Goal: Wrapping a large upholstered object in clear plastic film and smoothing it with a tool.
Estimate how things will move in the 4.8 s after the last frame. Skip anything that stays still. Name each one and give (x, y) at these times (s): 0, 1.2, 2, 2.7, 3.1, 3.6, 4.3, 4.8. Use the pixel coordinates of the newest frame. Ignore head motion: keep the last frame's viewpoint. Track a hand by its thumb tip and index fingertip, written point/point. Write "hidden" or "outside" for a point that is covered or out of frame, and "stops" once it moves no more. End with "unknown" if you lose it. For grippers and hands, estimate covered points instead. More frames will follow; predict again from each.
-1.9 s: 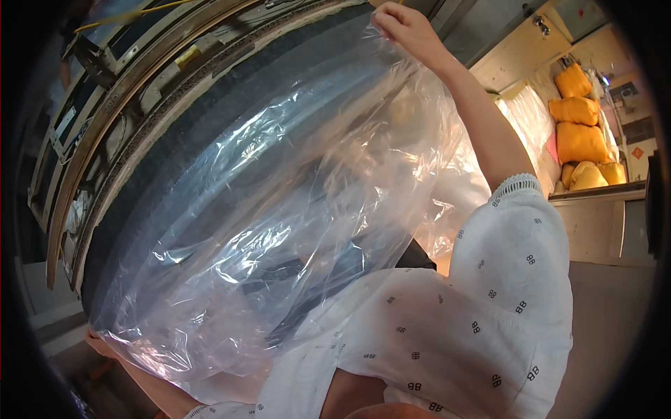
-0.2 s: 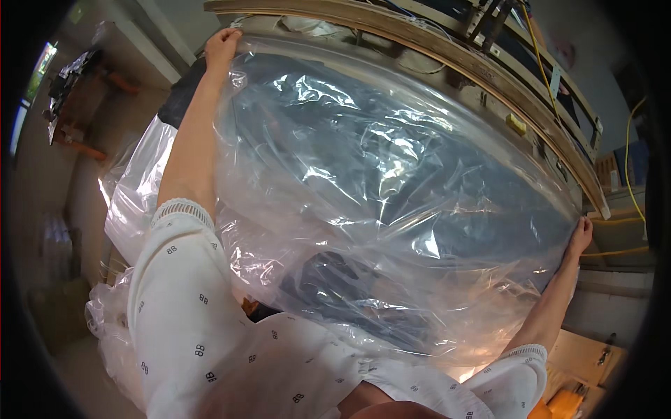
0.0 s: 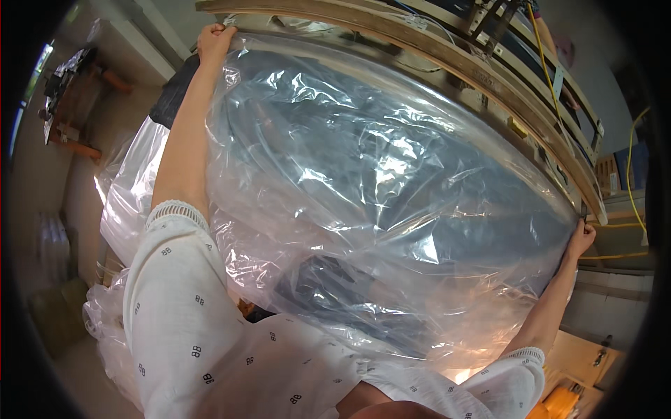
large clear plastic sheet: (372, 204) (429, 252) (423, 280) (383, 290) (405, 331) (470, 301) (414, 269) (328, 227)
left hand: (233, 28)/(224, 30) (346, 24)/(342, 14) (294, 123)/(293, 115) (167, 32)/(166, 28) (321, 61)/(317, 56) (197, 70)/(197, 68) (198, 68)/(197, 65) (200, 47)/(192, 48)
right hand: (583, 218)/(584, 224) (569, 281)/(562, 283) (528, 291)/(533, 287) (458, 394)/(470, 389) outside unknown

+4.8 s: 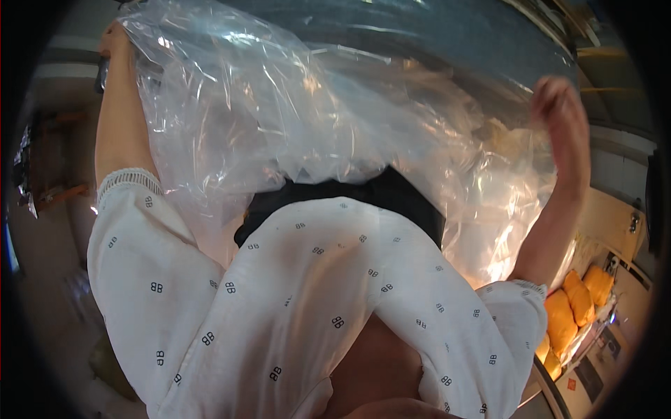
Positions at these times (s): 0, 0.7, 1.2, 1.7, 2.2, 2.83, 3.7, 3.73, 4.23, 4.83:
large clear plastic sheet: (304, 115) (362, 97) (392, 85) (450, 127) (411, 93) (397, 82) (374, 78) (364, 72) (362, 62) (372, 53)
left hand: (119, 24)/(113, 30) (136, 10)/(132, 9) outside (147, 5)/(145, 7) (116, 42)/(114, 42) (110, 48)/(108, 49) (71, 64)/(79, 60) (79, 57)/(85, 54) (119, 9)/(122, 9) (105, 22)/(112, 23)
right hand: (565, 102)/(543, 102) (616, 195)/(624, 203) (522, 193)/(525, 187) unknown

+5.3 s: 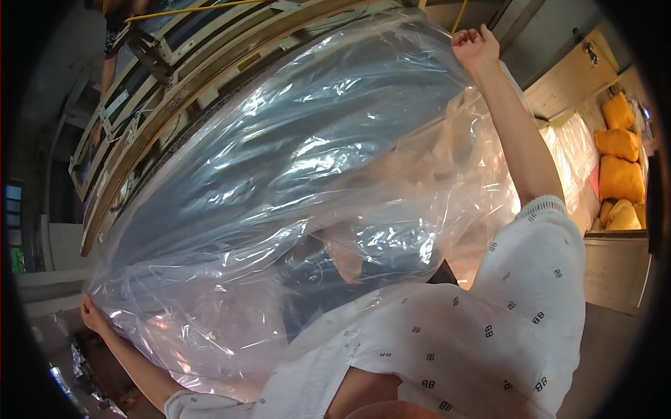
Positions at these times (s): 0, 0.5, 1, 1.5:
large clear plastic sheet: (294, 209) (327, 203) (347, 212) (279, 254)
left hand: (85, 297)/(84, 297) (274, 85)/(259, 71) (199, 247)/(204, 249) (124, 271)/(126, 276)
right hand: (479, 27)/(471, 34) (444, 42)/(434, 44) (408, 81)/(409, 55) (410, 117)/(410, 92)

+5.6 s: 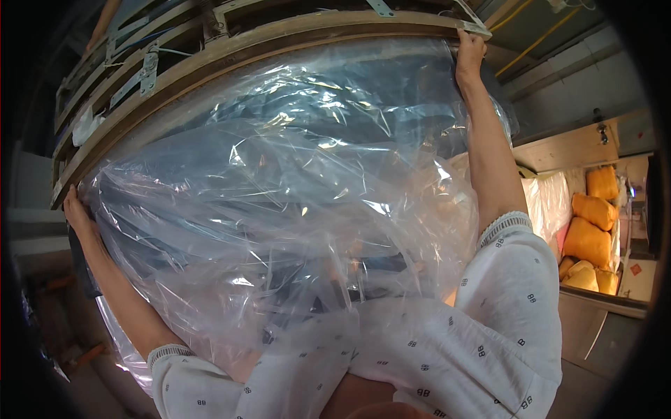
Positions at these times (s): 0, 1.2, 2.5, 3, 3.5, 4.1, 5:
large clear plastic sheet: (288, 194) (226, 366) (169, 367) (205, 364) (203, 376) (227, 398) outside
small yellow block: (310, 23) (310, 23) (310, 23) (310, 23) (310, 23) (335, 49) (372, 92)
left hand: (70, 185)/(75, 184) (245, 266)/(249, 254) outside (124, 411)/(128, 409) (226, 243)/(216, 233) (250, 393)/(252, 394) (282, 362)/(278, 358)
right hand: (458, 30)/(464, 37) (364, 292)/(336, 251) (373, 92)/(358, 73) (416, 85)/(405, 75) (426, 93)/(419, 87) (331, 3)/outside (389, 88)/(386, 70)

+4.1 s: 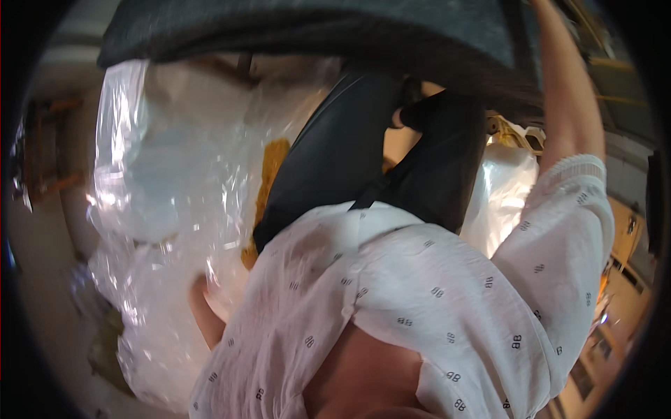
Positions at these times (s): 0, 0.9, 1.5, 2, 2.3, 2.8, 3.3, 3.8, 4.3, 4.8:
large clear plastic sheet: (183, 251) (123, 294) stops
small yellow block: outside (508, 14) (524, 38) (568, 254) (568, 231) outside (578, 46) outside outside outside
left hand: (207, 258)/(208, 261) (255, 240)/(253, 235) (229, 213)/(234, 215) outside outside outside (146, 10)/(143, 9) outside/(164, 1) outside outside/(130, 1)
right hand: outside (522, 22)/(526, 11) (525, 45)/(519, 51) (594, 275)/(551, 214) (586, 235)/(561, 172) outside (578, 54)/(581, 49) outside outside outside

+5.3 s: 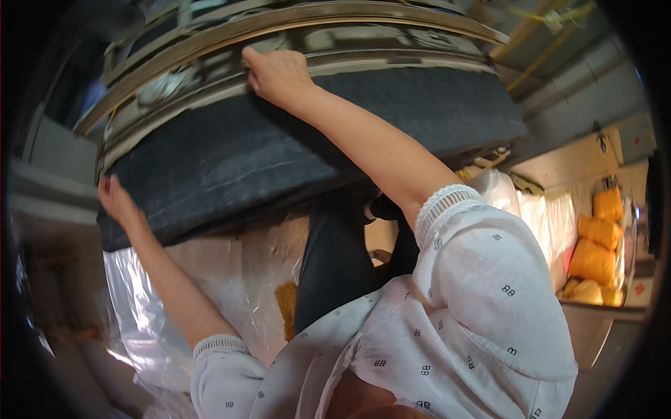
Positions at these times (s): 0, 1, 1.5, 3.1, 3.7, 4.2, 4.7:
small yellow block: (246, 63) (435, 54) (383, 32) hidden hidden hidden hidden
large clear plastic sheet: hidden hidden hidden hidden (484, 236) (482, 232) (473, 249)
right hand: (253, 72)/(255, 62) (442, 60)/(437, 54) (386, 32)/(386, 34) (457, 95)/(460, 90) (483, 201)/(482, 202) (469, 206)/(474, 213) (502, 312)/(502, 310)

